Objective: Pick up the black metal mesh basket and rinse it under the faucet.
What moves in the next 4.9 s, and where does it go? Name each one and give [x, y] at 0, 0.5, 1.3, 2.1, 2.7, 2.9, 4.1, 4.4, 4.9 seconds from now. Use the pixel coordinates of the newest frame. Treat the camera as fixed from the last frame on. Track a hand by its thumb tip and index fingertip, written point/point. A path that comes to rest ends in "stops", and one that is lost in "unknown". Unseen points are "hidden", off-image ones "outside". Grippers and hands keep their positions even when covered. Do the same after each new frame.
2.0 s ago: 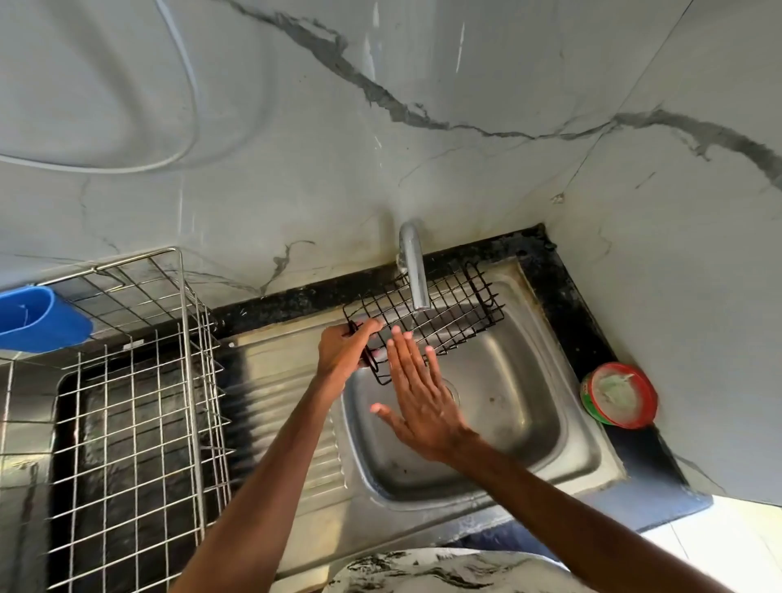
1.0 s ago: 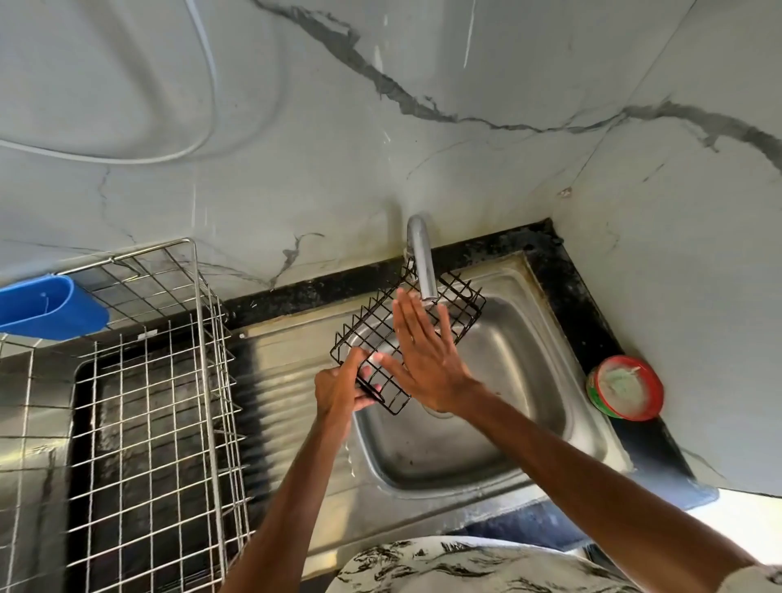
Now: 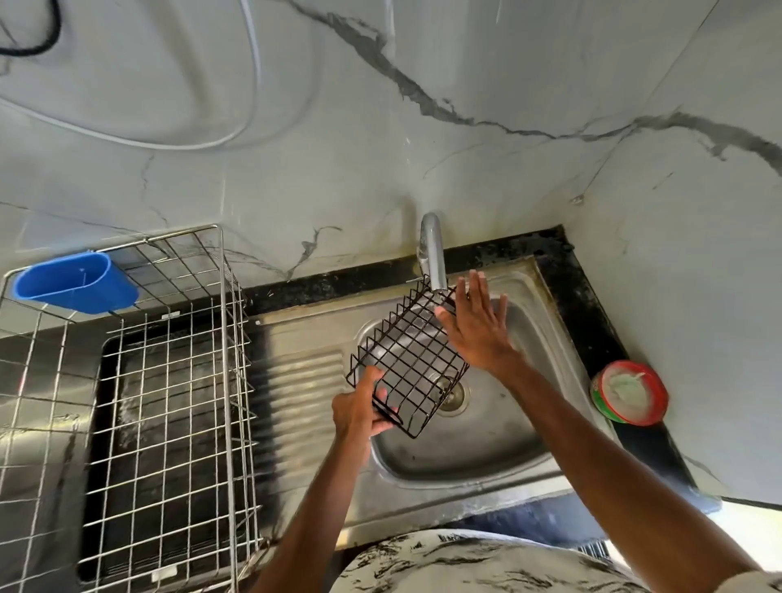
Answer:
black wire mesh basket: [413, 355] [404, 354] [395, 351] [429, 336] [450, 320] [432, 315] [431, 326] [432, 341] [426, 350]
left hand: [384, 375]/[383, 389] [384, 379]/[385, 400] [369, 374]/[366, 386] [406, 359]/[377, 305] [427, 291]/[394, 291] [406, 301]/[364, 308] [433, 314]/[419, 318] [431, 317]/[405, 318] [429, 318]/[395, 331]
right hand: [439, 309]/[463, 277] [417, 323]/[450, 292] [416, 341]/[442, 302] [464, 311]/[480, 318] [483, 312]/[491, 324] [463, 301]/[483, 320] [427, 328]/[468, 288] [426, 331]/[436, 295] [446, 311]/[458, 285]

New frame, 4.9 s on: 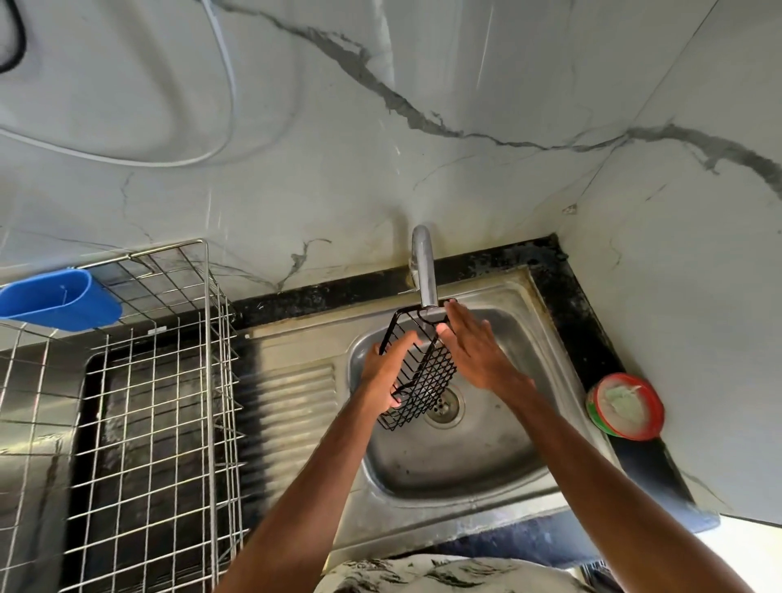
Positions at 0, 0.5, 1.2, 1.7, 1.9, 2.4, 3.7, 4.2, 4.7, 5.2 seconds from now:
black wire mesh basket: [418, 366] [409, 359] [416, 362] [418, 343] [440, 333] [432, 339] [429, 344] [421, 349] [433, 337] [455, 342]
left hand: [420, 333]/[386, 345] [405, 331]/[390, 347] [407, 356]/[397, 360] [374, 344]/[375, 356] [417, 324]/[389, 333] [423, 334]/[405, 335] [413, 349]/[409, 353] [395, 355]/[384, 351] [378, 292]/[371, 321] [414, 316]/[389, 321]
right hand: [438, 328]/[450, 299] [418, 330]/[420, 303] [431, 308]/[437, 317] [409, 330]/[436, 302] [413, 337]/[434, 302] [425, 346]/[430, 314] [432, 314]/[431, 299] [453, 313]/[458, 288] [478, 332]/[477, 334] [512, 309]/[508, 342]

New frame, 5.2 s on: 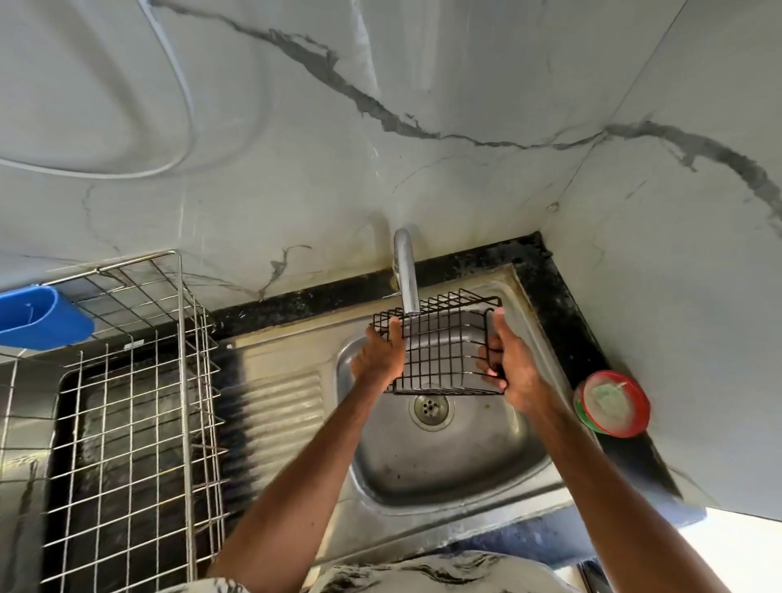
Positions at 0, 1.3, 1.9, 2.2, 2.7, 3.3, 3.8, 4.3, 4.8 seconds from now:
black wire mesh basket: [440, 346] [443, 345] [436, 349] [435, 348] [442, 340] [439, 334] [418, 357] [411, 355] [406, 359]
left hand: [398, 321]/[374, 326] [397, 312]/[387, 325] [405, 318]/[374, 336] [447, 318]/[398, 314] [369, 312]/[382, 327] [397, 331]/[394, 335] [384, 356]/[387, 366] [379, 356]/[380, 365] [368, 360]/[370, 367]
right hand: [496, 312]/[493, 346] [491, 299]/[480, 323] [451, 351]/[476, 335] [455, 342]/[462, 351] [484, 336]/[487, 339] [500, 332]/[487, 325] [409, 308]/[395, 308] [422, 313]/[410, 318] [431, 297]/[421, 302]

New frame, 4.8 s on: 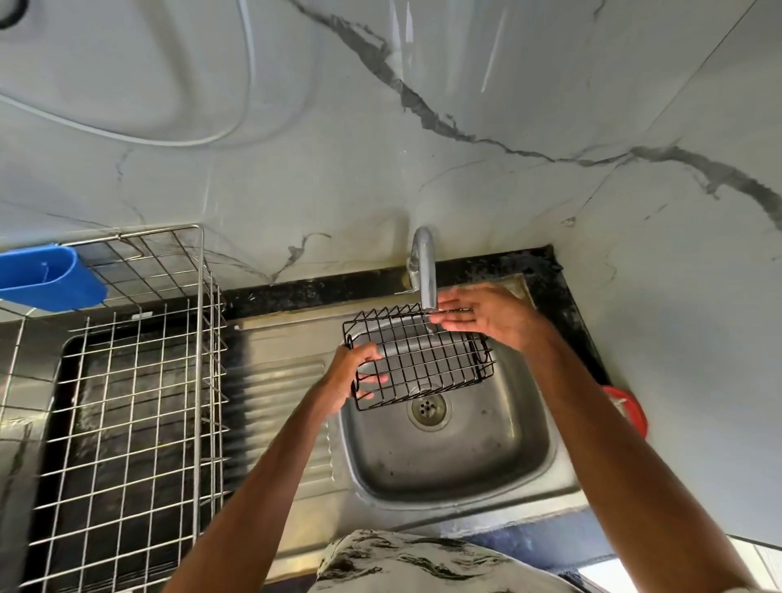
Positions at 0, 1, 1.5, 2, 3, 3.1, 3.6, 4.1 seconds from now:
black wire mesh basket: [418, 355] [432, 382] [451, 379] [441, 372] [452, 382] [452, 381] [446, 376] [432, 364]
left hand: [382, 352]/[381, 360] [394, 415]/[390, 341] [401, 364]/[393, 381] [392, 358]/[387, 340] [406, 346]/[405, 354] [405, 344]/[406, 346] [411, 329]/[415, 327] [396, 328]/[393, 305]
right hand: [449, 296]/[437, 301] [477, 391]/[477, 387] [488, 392]/[532, 354] [474, 310]/[467, 311] [418, 307]/[404, 329] [423, 313]/[408, 333] [413, 293]/[397, 330] [428, 327]/[420, 324]

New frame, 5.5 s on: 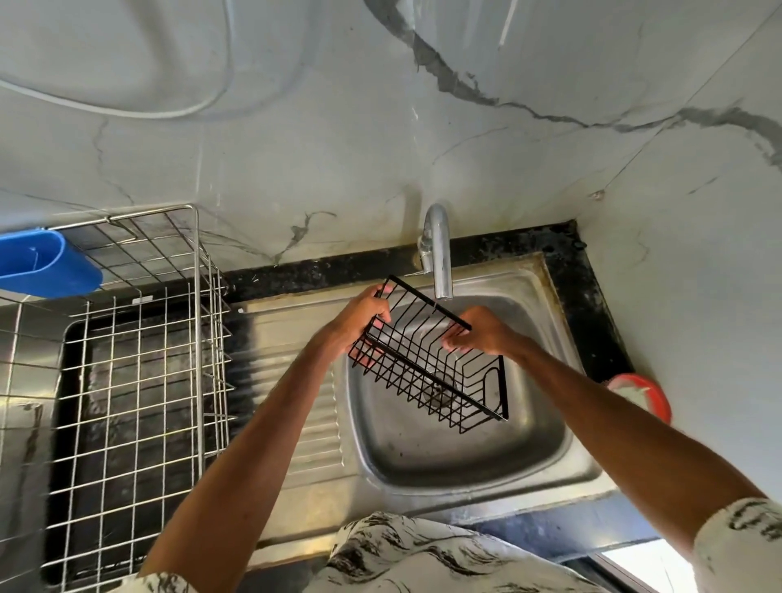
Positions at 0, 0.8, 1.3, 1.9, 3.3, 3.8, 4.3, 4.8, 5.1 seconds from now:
black wire mesh basket: [430, 357] [411, 349] [400, 359] [431, 367] [418, 386] [425, 377] [426, 370] [419, 350] [439, 373]
left hand: [392, 321]/[398, 293] [375, 313]/[360, 295] [377, 338]/[363, 321] [405, 328]/[378, 341] [408, 335]/[403, 343] [422, 328]/[399, 332] [419, 319]/[406, 323] [399, 303]/[359, 283] [404, 305]/[358, 312]
right hand: [447, 349]/[445, 343] [437, 325]/[436, 330] [438, 332]/[435, 333] [419, 334]/[418, 327] [418, 323]/[421, 318] [422, 327]/[428, 306] [452, 348]/[446, 332] [437, 315]/[432, 320] [446, 321]/[437, 326]

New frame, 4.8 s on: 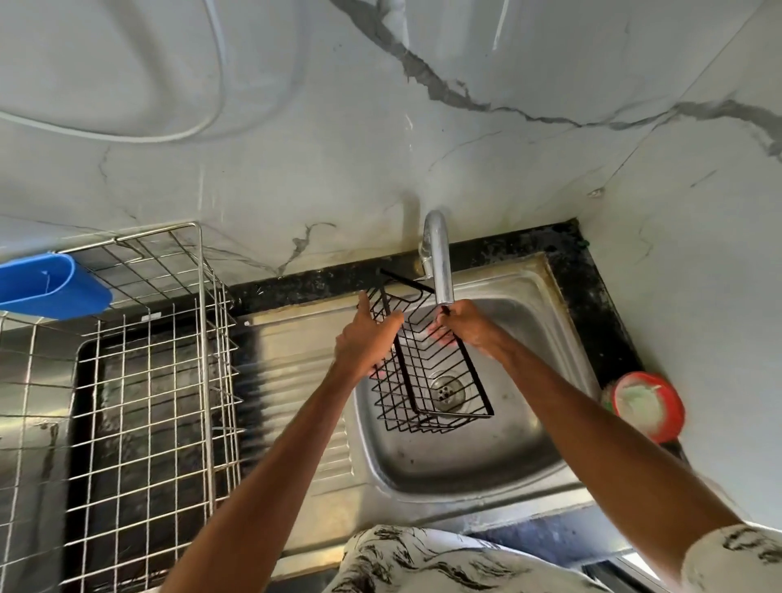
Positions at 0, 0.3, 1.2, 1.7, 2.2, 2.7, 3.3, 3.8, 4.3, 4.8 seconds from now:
black wire mesh basket: [424, 356] [445, 378] [454, 380] [458, 384] [444, 368] [417, 342] [406, 326] [402, 345] [389, 331] [387, 330]
left hand: [402, 310]/[361, 292] [407, 312]/[361, 320] [410, 331]/[393, 343] [415, 326]/[399, 339] [415, 322]/[406, 335] [396, 317]/[381, 329] [389, 322]/[359, 332] [363, 319]/[359, 328] [358, 318]/[343, 321] [346, 315]/[323, 315]
right hand: [441, 320]/[436, 325] [450, 325]/[442, 331] [436, 319]/[444, 319] [424, 326]/[427, 325] [427, 329]/[430, 323] [452, 358]/[454, 356] [455, 330]/[446, 336] [435, 325]/[434, 332] [439, 350]/[437, 341] [435, 344]/[429, 334]

